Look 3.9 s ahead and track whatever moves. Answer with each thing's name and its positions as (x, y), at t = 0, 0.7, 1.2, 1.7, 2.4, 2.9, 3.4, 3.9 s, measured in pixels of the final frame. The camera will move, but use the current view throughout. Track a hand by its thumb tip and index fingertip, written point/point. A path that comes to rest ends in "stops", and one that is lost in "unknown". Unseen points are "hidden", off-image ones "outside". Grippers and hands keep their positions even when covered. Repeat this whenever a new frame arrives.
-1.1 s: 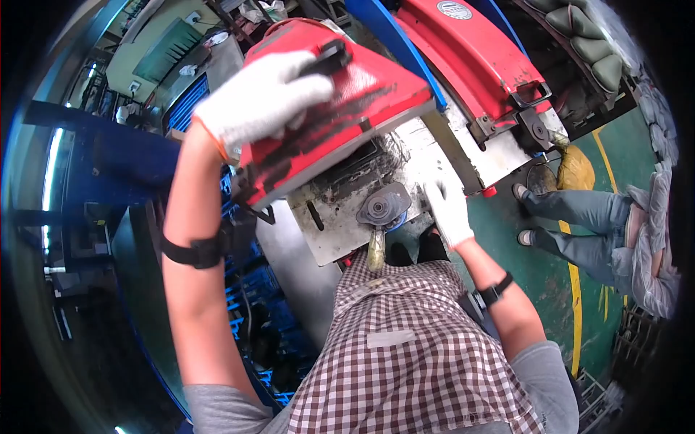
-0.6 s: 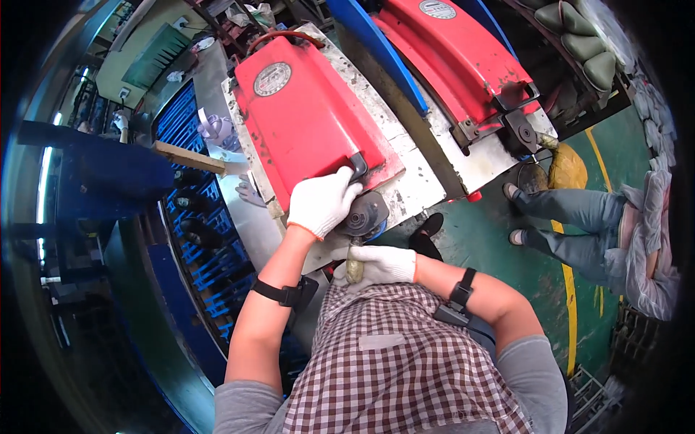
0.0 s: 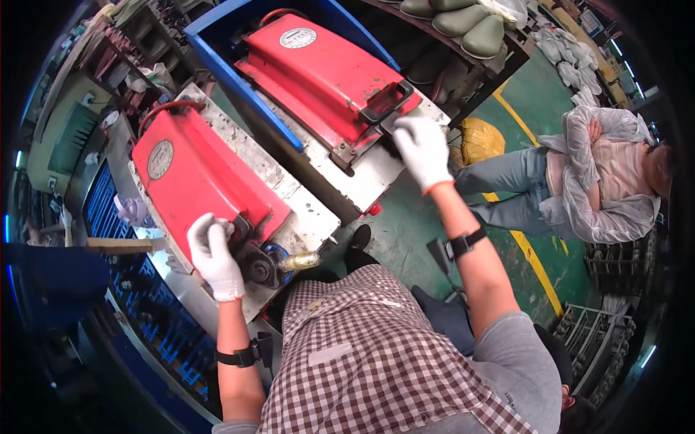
red press lid: (326, 74) (331, 58) outside (274, 19) stops
metal latch with tape-wrapped lever: (400, 130) (412, 136) stops
black leather shoe on a last: hidden hidden (322, 76) (360, 137) (330, 215) (290, 234) (212, 296) (208, 337)
left hand: (220, 223)/(218, 214) (383, 136)/(392, 96) outside (271, 85)/(266, 85) (315, 235)/(268, 177) (278, 268)/(237, 216) (219, 327)/(226, 297) (189, 336)/(191, 333)
right hand: (399, 136)/(400, 128) (412, 161)/(417, 147) (334, 93)/(339, 75) (398, 151)/(361, 155) (360, 234)/(322, 245) (327, 246)/(285, 271) (233, 292)/(226, 279) (277, 260)/(265, 248)

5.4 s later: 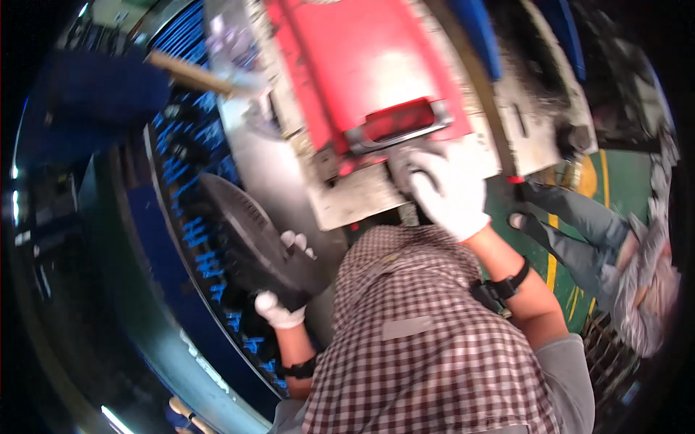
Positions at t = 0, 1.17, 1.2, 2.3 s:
red press lid: outside outside outside (589, 33)
black leather shoe on a last: (261, 241) (525, 21) (524, 20) hidden
right hand: (414, 180)/(410, 160) (531, 59)/(529, 36) (531, 60)/(529, 37) (559, 165)/(567, 158)

